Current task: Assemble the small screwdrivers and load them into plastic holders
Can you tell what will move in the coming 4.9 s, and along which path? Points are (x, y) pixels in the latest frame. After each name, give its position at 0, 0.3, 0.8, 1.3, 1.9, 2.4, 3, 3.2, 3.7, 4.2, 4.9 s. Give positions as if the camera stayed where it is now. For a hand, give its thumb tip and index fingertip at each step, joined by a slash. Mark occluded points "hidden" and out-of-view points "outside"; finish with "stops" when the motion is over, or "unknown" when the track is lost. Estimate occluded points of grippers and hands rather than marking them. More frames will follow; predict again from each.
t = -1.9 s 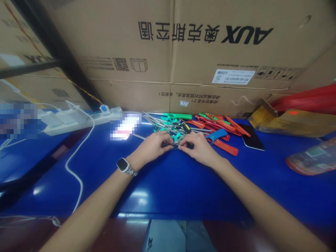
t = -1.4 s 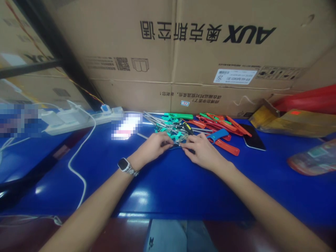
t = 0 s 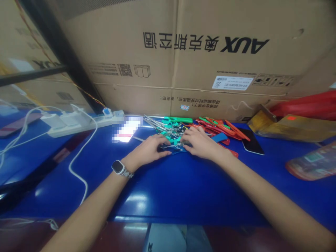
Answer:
green plastic trigger piece: hidden hidden hidden (174, 141) (168, 139) (174, 141) (172, 141) (171, 142) (170, 148) (172, 150) (172, 149)
left hand: (170, 152)/(172, 147) (159, 148)/(169, 148) (162, 139)/(169, 140) (168, 152)/(170, 151) (170, 143)/(170, 132) (173, 144)/(171, 143) (175, 148)/(175, 139) (173, 145)/(173, 140) (172, 152)/(171, 148) stops
right hand: (184, 146)/(183, 146) (183, 144)/(181, 144) (183, 147)/(178, 144) (180, 141)/(179, 141) (171, 141)/(172, 141) (175, 138)/(174, 139) (174, 140)/(178, 146) (176, 140)/(177, 146) (180, 155)/(179, 153) stops

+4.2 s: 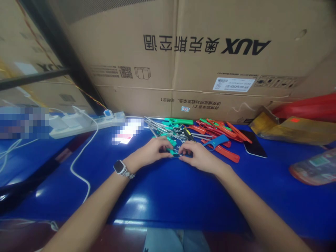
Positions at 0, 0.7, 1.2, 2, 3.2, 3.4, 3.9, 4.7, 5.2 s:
left hand: (173, 156)/(174, 152) (174, 156)/(173, 151) (169, 149)/(175, 150) (167, 149)/(169, 149) (167, 154)/(171, 157) (166, 155)/(170, 157) (166, 155)/(171, 158) (166, 153)/(170, 157) (175, 159)/(174, 157)
right hand: (180, 158)/(179, 156) (180, 157)/(180, 157) (181, 158)/(180, 157) (171, 151)/(172, 151) (176, 151)/(174, 151) (178, 150)/(176, 154) (176, 151)/(173, 149) (185, 145)/(178, 141) (187, 156)/(184, 153)

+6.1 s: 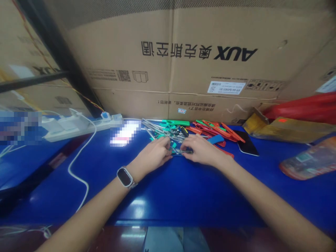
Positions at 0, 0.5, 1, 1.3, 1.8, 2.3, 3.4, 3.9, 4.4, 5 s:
blue plastic handle shell (base half with mechanism): (178, 153) (178, 153) (176, 152) (170, 150) (169, 152) (170, 153) stops
long silver metal tube: hidden hidden hidden hidden hidden (156, 149) (157, 148) (148, 149) (139, 149) (138, 151)
left hand: (172, 155)/(168, 157) (172, 156)/(168, 157) (162, 142)/(167, 142) (155, 144)/(162, 143) (154, 146)/(160, 147) (153, 149)/(160, 148) (156, 150)/(160, 150) (159, 148)/(162, 152) (161, 149)/(166, 152) (162, 150)/(167, 152)
right hand: (183, 153)/(182, 152) (182, 152)/(178, 152) (185, 150)/(180, 149) (171, 146)/(170, 145) (169, 153)/(168, 150) (171, 153)/(170, 150) (171, 152)/(171, 151) (172, 153)/(169, 151) (173, 152)/(172, 152) (174, 153)/(173, 149)

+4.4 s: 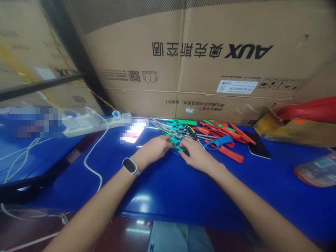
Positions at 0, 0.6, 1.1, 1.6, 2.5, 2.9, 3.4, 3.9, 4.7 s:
long silver metal tube: (147, 146) (146, 148) (146, 148) (147, 148) (148, 149) (148, 149) (148, 149) (148, 149) (146, 154)
left hand: (169, 147)/(173, 151) (169, 149)/(174, 151) (170, 149)/(178, 149) (173, 149)/(177, 148) (173, 150)/(179, 148) (173, 150)/(179, 147) (174, 150)/(179, 148) (176, 149)/(179, 149) (176, 150)/(181, 152)

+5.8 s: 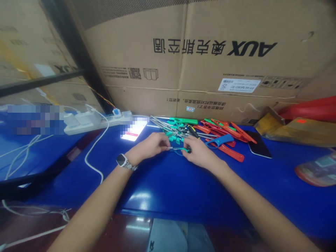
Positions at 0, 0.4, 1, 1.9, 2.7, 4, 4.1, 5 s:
blue plastic handle shell (cover half): (221, 140) (221, 140) (221, 140) (221, 140) (231, 138) (203, 145) (194, 146) (189, 147)
blue plastic handle shell (base half with mechanism): (181, 151) (182, 151) (183, 150) (183, 149) (198, 150) (204, 154) (204, 154) (190, 151)
long silver metal tube: (171, 149) (171, 150) (173, 148) (170, 145) (172, 143) (160, 144) (160, 144) (169, 144)
left hand: (168, 148)/(170, 149) (168, 150)/(171, 152) (171, 147)/(172, 149) (174, 146)/(173, 149) (178, 148)/(178, 143) (182, 127)/(186, 128) (174, 131)/(178, 131) (172, 146)/(177, 144)
right hand: (183, 150)/(186, 151) (184, 150)/(187, 150) (185, 149)/(188, 149) (185, 148)/(188, 145) (205, 135)/(203, 136) (205, 149)/(201, 139) (197, 152)/(193, 143) (191, 151)/(187, 144)

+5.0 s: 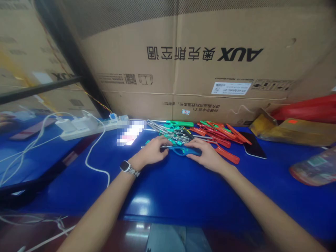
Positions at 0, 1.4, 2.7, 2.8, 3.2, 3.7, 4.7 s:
blue plastic handle shell (cover half): (185, 150) (182, 151) (184, 137) (184, 141) (177, 144) (176, 145) (174, 150)
blue plastic handle shell (base half with mechanism): (184, 153) (182, 155) (187, 136) (187, 139) (179, 143) (177, 144) (174, 149)
long silver metal tube: (164, 147) (147, 151) (170, 111) (172, 111) (161, 111) (158, 111) (147, 108)
left hand: (168, 149)/(173, 147) (174, 152)/(174, 152) (183, 123)/(186, 134) (184, 122)/(185, 134) (171, 119)/(174, 128) (164, 117)/(170, 129) (167, 119)/(170, 136)
right hand: (187, 154)/(183, 147) (186, 151)/(184, 148) (179, 144)/(179, 138) (178, 144)/(179, 140) (173, 145)/(171, 150) (174, 150)/(172, 150) (174, 146)/(170, 155)

